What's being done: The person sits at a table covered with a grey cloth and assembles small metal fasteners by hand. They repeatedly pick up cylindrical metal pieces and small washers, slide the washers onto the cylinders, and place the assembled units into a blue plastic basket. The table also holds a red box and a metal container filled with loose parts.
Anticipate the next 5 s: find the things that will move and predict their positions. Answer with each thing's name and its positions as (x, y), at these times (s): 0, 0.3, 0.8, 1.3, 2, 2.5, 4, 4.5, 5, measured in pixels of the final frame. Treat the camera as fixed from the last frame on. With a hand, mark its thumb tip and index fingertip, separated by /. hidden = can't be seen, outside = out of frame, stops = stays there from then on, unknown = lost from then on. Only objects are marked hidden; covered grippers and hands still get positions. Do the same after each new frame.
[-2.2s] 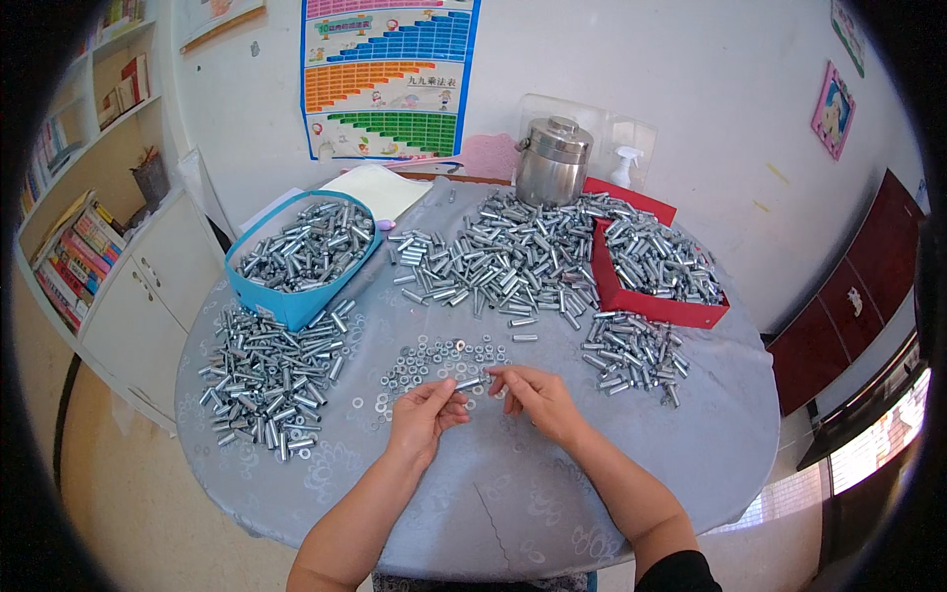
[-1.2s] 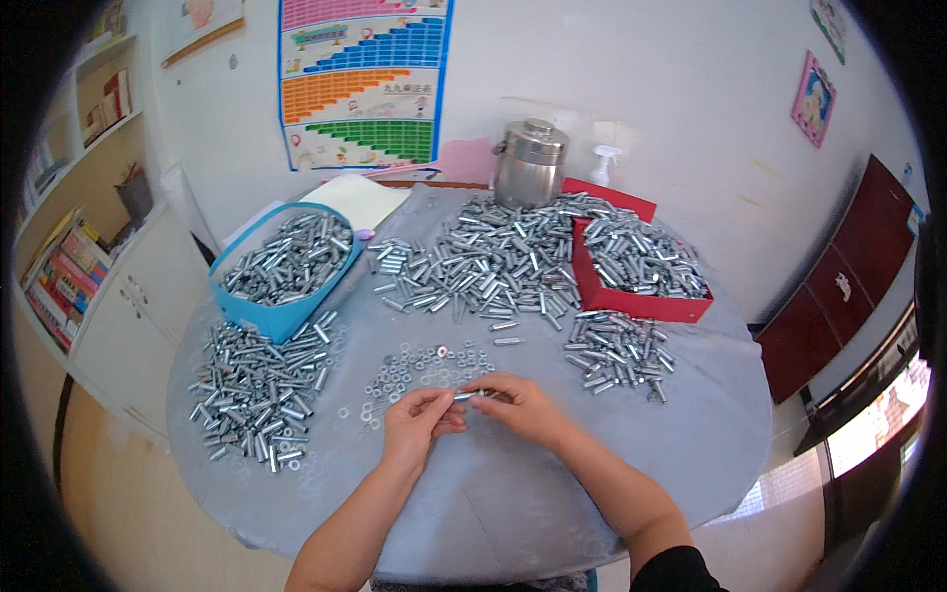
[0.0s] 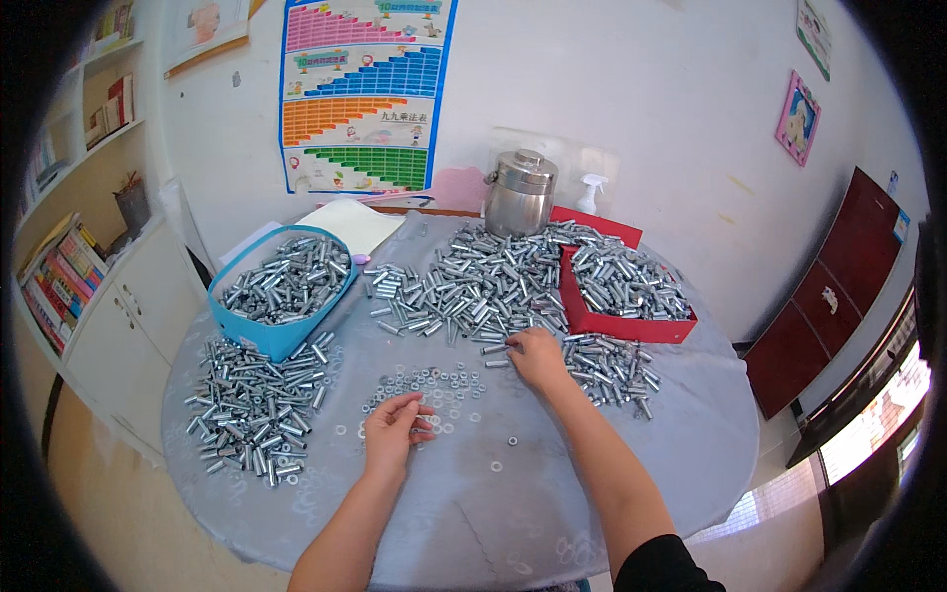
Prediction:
silver metal sleeve: (494, 348) (512, 348) (453, 398) (447, 397) (467, 386) (448, 403) (401, 382) (398, 379) (431, 395)
threaded steel bolt: hidden hidden hidden hidden (443, 400) (462, 400) hidden (409, 371) (447, 390)
small steel washer: hidden hidden hidden hidden hidden hidden hidden (420, 436) (461, 391)
left hand: (413, 403)/(421, 395) (419, 404)/(426, 395) (438, 411)/(441, 399) (437, 412)/(441, 406) (429, 408)/(431, 403) (431, 409)/(437, 402) (387, 389)/(396, 389) (382, 386)/(391, 386) (413, 401)/(420, 401)
right hand: (512, 352)/(511, 342) (510, 351)/(513, 342) (474, 395)/(469, 384) (459, 405)/(455, 393) (483, 393)/(470, 378) (466, 409)/(466, 388) (453, 420)/(447, 398) (433, 447)/(425, 438) (469, 397)/(466, 391)

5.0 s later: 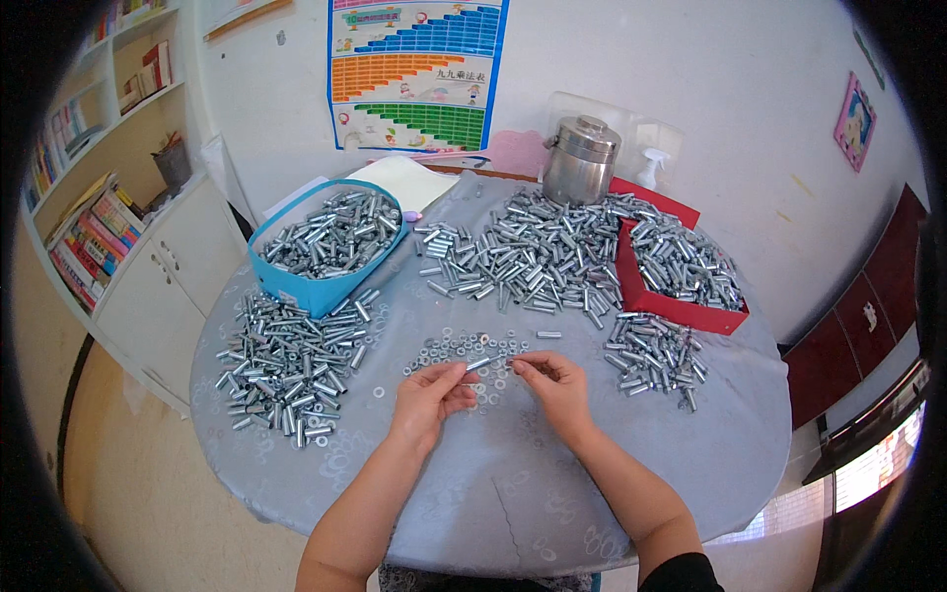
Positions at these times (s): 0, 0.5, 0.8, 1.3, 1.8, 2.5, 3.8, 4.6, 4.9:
silver metal sleeve: (478, 363) (491, 375) (488, 372) (495, 378) (484, 367) (493, 378) (484, 371) (487, 372) (509, 364)
threaded steel bolt: (494, 358) (500, 363) (504, 367) (510, 372) (497, 362) hidden (501, 367) (504, 370) hidden
small hex nut: hidden hidden hidden hidden (523, 365) (509, 377) (503, 367) (506, 370) hidden
left hand: (457, 367)/(465, 368) (469, 374)/(479, 376) (469, 375)/(477, 377) (472, 377)/(480, 381) (465, 372)/(475, 375) (474, 376)/(478, 378) (465, 371)/(471, 375) (467, 372)/(471, 374) (472, 376)/(479, 372)

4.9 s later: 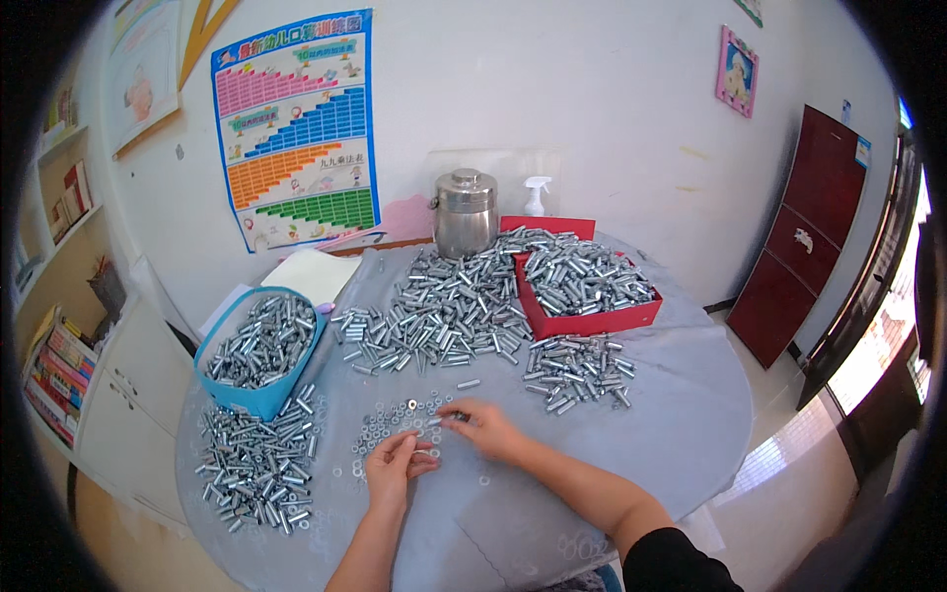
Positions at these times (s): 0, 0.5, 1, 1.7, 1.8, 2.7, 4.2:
silver metal sleeve: (442, 419) (593, 370) hidden hidden hidden hidden hidden
silver metal sleeve: (468, 385) (468, 385) (472, 384) (461, 388) (458, 389) (447, 393) (436, 436)
threaded steel bolt: hidden hidden hidden (418, 365) (414, 367) (389, 421) hidden
left hand: (412, 438)/(418, 433) (384, 432)/(392, 427) (377, 430)/(382, 424) (423, 376)/(409, 375) (420, 374)/(407, 374) (387, 430)/(389, 427) (431, 443)/(433, 430)
right hand: (450, 422)/(444, 410) (585, 372)/(590, 368) (492, 395)/(488, 383) (463, 395)/(461, 386) (460, 396)/(458, 387) (456, 396)/(453, 386) (451, 438)/(447, 427)

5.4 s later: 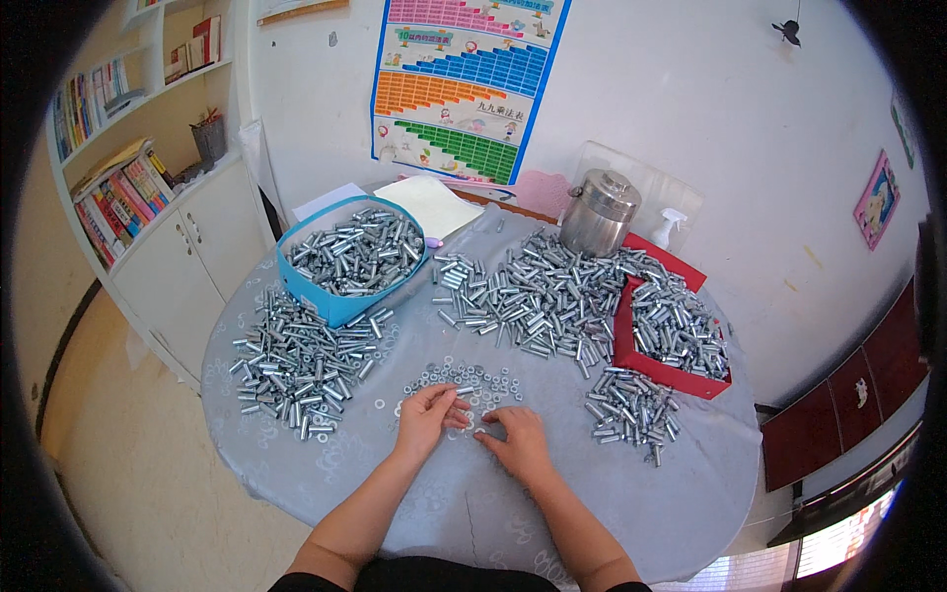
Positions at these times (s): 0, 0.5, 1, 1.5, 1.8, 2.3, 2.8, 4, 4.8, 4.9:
silver metal sleeve: (463, 391) (467, 393) (483, 412) (455, 385) (458, 388) (479, 410) (478, 409) (486, 416) (478, 409) (480, 408)
threaded steel bolt: (475, 388) (479, 390) (496, 412) (465, 382) (468, 385) (493, 410) (490, 407) hidden (493, 411) (494, 410)
small steel washer: hidden hidden hidden hidden (467, 435) (499, 410) hidden hidden (488, 411) (489, 410)
small hex nut: hidden hidden hidden hidden hidden hidden (524, 395) (500, 418) (493, 411) (494, 410)
left hand: (450, 392)/(457, 386) (453, 394)/(460, 389) (468, 407)/(474, 411) (441, 385)/(452, 395) (442, 387)/(452, 396) (466, 404)/(471, 412) (464, 404)/(472, 413) (470, 407)/(476, 418) (463, 399)/(470, 408) (465, 400)/(472, 408)
right hand: (482, 434)/(488, 421) (481, 434)/(485, 419) (504, 411)/(508, 403) (484, 428)/(487, 417) (471, 441)/(477, 431) (504, 411)/(505, 408) (525, 401)/(524, 395) (504, 416)/(500, 417) (513, 406)/(499, 406) (513, 406)/(499, 406)

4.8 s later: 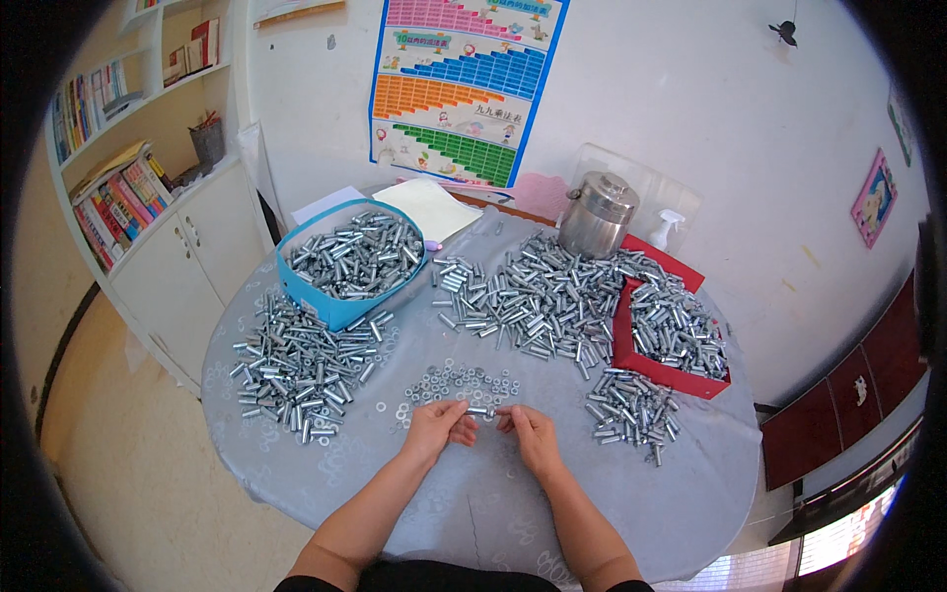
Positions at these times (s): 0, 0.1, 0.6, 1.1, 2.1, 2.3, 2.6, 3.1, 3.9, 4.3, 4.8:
silver metal sleeve: (478, 411) (480, 410) (489, 415) (647, 398) hidden hidden hidden hidden hidden hidden hidden
silver metal sleeve: hidden hidden hidden hidden hidden hidden (551, 352) (546, 355) (521, 412) (492, 430) (459, 419)
left hand: (463, 402)/(470, 410) (466, 403)/(472, 410) (473, 408)/(479, 412) (452, 394)/(462, 394) (452, 392)/(461, 390) (453, 393)/(462, 391) (454, 394)/(465, 392) (455, 395)/(465, 393) (485, 424)/(484, 413) (494, 444)/(491, 428) (465, 405)/(462, 389)
right hand: (513, 408)/(498, 408) (513, 408)/(499, 408) (507, 412)/(501, 407) (639, 397)/(645, 392) (561, 356)/(568, 355) (544, 349)/(552, 348) (542, 356)/(551, 350) (535, 360)/(543, 357) (518, 417)/(520, 402) (506, 426)/(517, 407) (524, 419)/(525, 410)

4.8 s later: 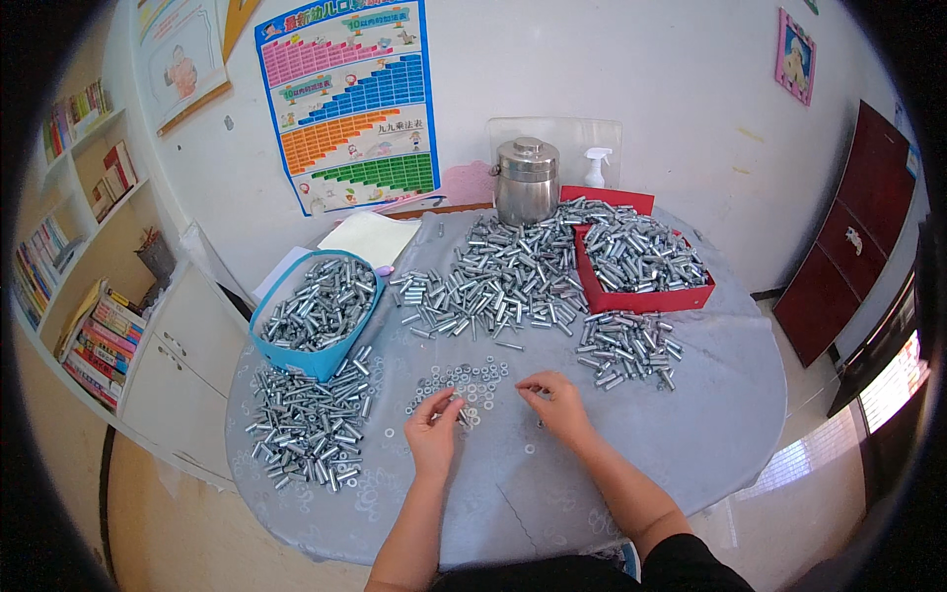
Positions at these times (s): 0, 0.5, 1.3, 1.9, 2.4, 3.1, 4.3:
silver metal sleeve: (462, 417) (453, 408) (450, 407) (448, 407) (452, 405) (459, 393) (472, 399)
small steel washer: hidden hidden hidden (487, 405) (467, 412) (475, 386) hidden
left hand: (462, 402)/(454, 389) (444, 397)/(441, 389) (437, 396)/(435, 391) (436, 396)/(435, 392) (435, 397)/(435, 398) (443, 400)/(447, 401) (454, 404)/(458, 404)
right hand: (524, 395)/(521, 386) (489, 410)/(495, 401) (487, 409)/(491, 397) (488, 409)/(493, 400) (471, 413)/(474, 408) (485, 400)/(483, 390) (487, 394)/(487, 388)

